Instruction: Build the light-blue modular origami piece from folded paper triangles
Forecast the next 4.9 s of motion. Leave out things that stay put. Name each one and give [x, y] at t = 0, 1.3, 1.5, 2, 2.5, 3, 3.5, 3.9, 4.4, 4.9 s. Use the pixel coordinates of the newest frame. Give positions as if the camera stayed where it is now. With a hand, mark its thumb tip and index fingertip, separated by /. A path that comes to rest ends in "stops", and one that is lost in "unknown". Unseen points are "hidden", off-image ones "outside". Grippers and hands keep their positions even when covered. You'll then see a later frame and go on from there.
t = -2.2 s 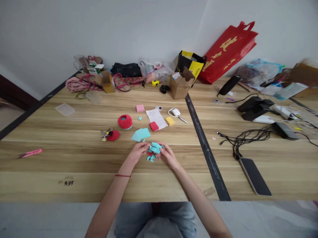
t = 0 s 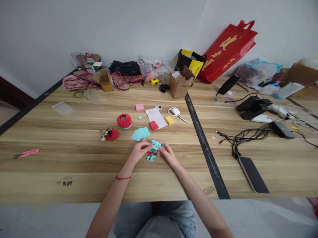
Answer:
left hand: [153, 146]/[153, 147] [151, 144]/[152, 146] [152, 144]/[150, 148] [152, 144]/[151, 137] [153, 144]/[155, 142] [158, 153]/[156, 141] [154, 146]/[153, 147] [153, 146]/[152, 148] [147, 140]/[146, 140] [154, 146]/[154, 144]
right hand: [159, 147]/[157, 143] [158, 149]/[157, 142] [158, 149]/[156, 143] [160, 148]/[158, 144] [160, 149]/[156, 146] [161, 146]/[154, 146] [159, 148]/[155, 150] [159, 148]/[154, 151] [163, 142]/[157, 147] [161, 145]/[155, 148]

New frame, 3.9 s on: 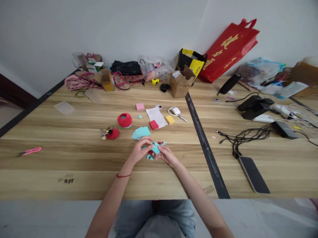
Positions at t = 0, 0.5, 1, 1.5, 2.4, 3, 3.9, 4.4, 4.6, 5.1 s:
left hand: [153, 145]/[152, 147] [147, 140]/[146, 139] [154, 146]/[154, 143] [152, 144]/[152, 144] [153, 144]/[153, 143] [147, 138]/[147, 142] [154, 145]/[153, 146] [155, 147]/[154, 146] [155, 148]/[154, 147] [147, 140]/[146, 141]
right hand: [159, 147]/[154, 150] [163, 141]/[157, 146] [160, 144]/[155, 147] [159, 147]/[156, 143] [159, 147]/[156, 144] [162, 144]/[157, 144] [159, 147]/[156, 144] [158, 147]/[156, 143] [158, 147]/[156, 144] [163, 144]/[160, 142]

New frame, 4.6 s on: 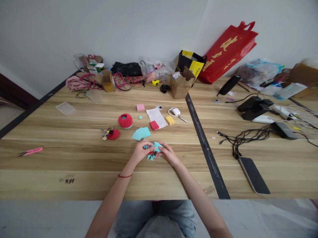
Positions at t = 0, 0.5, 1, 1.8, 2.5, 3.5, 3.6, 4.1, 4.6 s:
light-blue modular origami piece: [158, 147] [161, 143] [162, 142] [162, 141] [161, 142] [159, 144] stops
left hand: [156, 148]/[154, 147] [148, 140]/[146, 142] [151, 142]/[150, 144] [154, 152]/[160, 148] [154, 152]/[161, 147] [155, 151]/[161, 146] [155, 152]/[162, 147] stops
right hand: [159, 147]/[156, 144] [164, 144]/[161, 143] [166, 145]/[164, 142] [165, 146]/[164, 141] [164, 147]/[164, 141] [163, 147]/[162, 142] [163, 147]/[162, 142] [164, 146]/[162, 143] [165, 145]/[162, 144]

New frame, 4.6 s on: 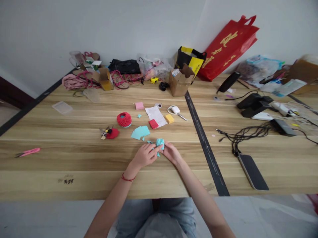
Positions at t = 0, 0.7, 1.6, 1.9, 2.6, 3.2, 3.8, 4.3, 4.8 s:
left hand: [155, 152]/[162, 147] [155, 145]/[152, 143] [149, 140]/[145, 139] [149, 140]/[147, 139] [150, 140]/[147, 140] [156, 150]/[161, 148] [156, 150]/[161, 147] [153, 142]/[152, 139] [153, 143]/[150, 141]
right hand: [164, 143]/[161, 143] [159, 146]/[156, 145] [162, 142]/[158, 143] [162, 142]/[158, 141] [161, 143]/[158, 142] [164, 141]/[161, 140] [164, 142]/[161, 140] [164, 140]/[158, 141] [156, 150]/[159, 143]

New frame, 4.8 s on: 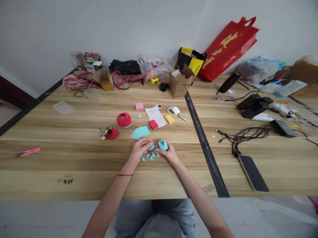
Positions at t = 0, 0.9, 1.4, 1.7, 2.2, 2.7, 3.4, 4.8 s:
light-blue modular origami piece: [163, 145] [165, 144] [165, 144] [165, 144] [161, 143] [157, 146] stops

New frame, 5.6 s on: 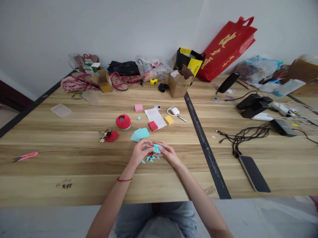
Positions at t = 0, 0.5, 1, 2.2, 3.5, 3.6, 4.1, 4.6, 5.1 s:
left hand: [154, 148]/[151, 144] [150, 142]/[149, 142] [151, 144]/[152, 141] [152, 154]/[160, 150] [156, 150]/[155, 144] [155, 150]/[155, 147] [155, 148]/[154, 149] [154, 147]/[155, 148] [153, 146]/[154, 146]

